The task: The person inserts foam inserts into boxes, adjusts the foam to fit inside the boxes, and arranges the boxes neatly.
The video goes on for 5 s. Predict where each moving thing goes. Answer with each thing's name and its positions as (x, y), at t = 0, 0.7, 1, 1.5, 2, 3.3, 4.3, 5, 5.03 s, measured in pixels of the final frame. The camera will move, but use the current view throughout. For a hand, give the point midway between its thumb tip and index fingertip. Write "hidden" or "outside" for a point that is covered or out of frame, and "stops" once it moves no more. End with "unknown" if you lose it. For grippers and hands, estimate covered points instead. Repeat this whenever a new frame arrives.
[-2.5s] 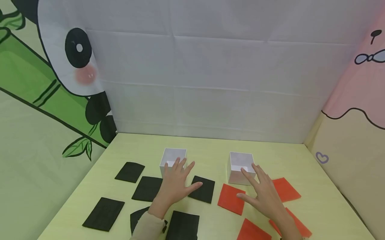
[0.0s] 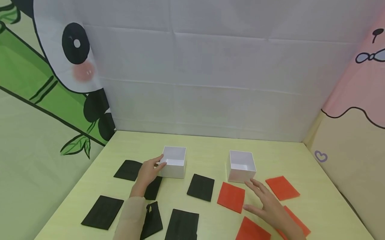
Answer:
orange foam square: (252, 231) (252, 231) (252, 231) (252, 231) (250, 233) (251, 232) (252, 228) (240, 206) (239, 205)
right hand: (238, 192) (239, 205) (237, 215) (239, 228) (237, 230) (246, 230) (248, 218) (240, 198) (239, 197)

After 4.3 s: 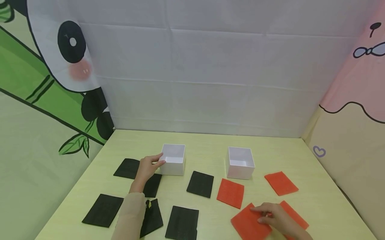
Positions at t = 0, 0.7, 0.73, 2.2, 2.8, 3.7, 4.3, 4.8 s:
orange foam square: (251, 223) (239, 203) (239, 202) (208, 172) (198, 164) (180, 150) (177, 148) (173, 151)
right hand: (247, 214) (239, 194) (239, 193) (212, 169) (202, 161) (182, 145) (180, 143) (177, 146)

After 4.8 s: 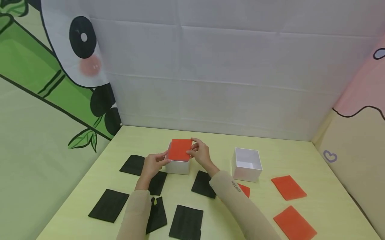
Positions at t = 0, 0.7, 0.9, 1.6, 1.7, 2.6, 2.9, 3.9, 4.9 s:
right hand: (184, 145) (181, 148) (182, 149) (182, 149) (182, 149) (182, 159) (180, 159) (178, 152) (176, 153)

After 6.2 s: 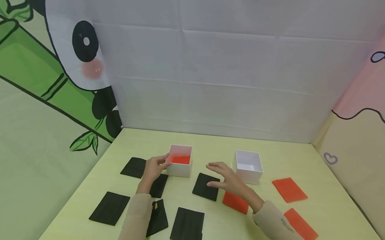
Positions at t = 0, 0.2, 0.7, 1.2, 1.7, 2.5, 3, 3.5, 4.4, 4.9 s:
orange foam square: (236, 202) (236, 202) (236, 202) (236, 202) (236, 197) (236, 198) (238, 200) (233, 203) (220, 189) (211, 175)
right hand: (201, 175) (206, 178) (217, 186) (226, 198) (230, 203) (231, 203) (233, 201) (233, 195) (223, 178) (217, 166)

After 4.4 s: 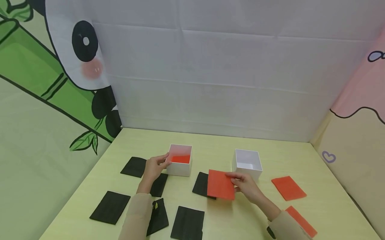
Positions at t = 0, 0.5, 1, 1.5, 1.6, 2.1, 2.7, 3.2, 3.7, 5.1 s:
orange foam square: (221, 185) (212, 173) (199, 159) (190, 151) (188, 150) (180, 148) (177, 151) (178, 152) (177, 152) (178, 155)
right hand: (223, 176) (217, 165) (204, 153) (196, 145) (195, 144) (186, 142) (183, 144) (183, 145) (182, 147) (185, 149)

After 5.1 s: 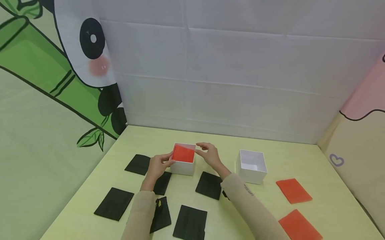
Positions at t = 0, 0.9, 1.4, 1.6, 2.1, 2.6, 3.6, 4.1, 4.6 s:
right hand: (191, 148) (206, 151) (213, 159) (214, 163) (219, 168) (227, 177) (257, 192) (269, 202) (280, 218)

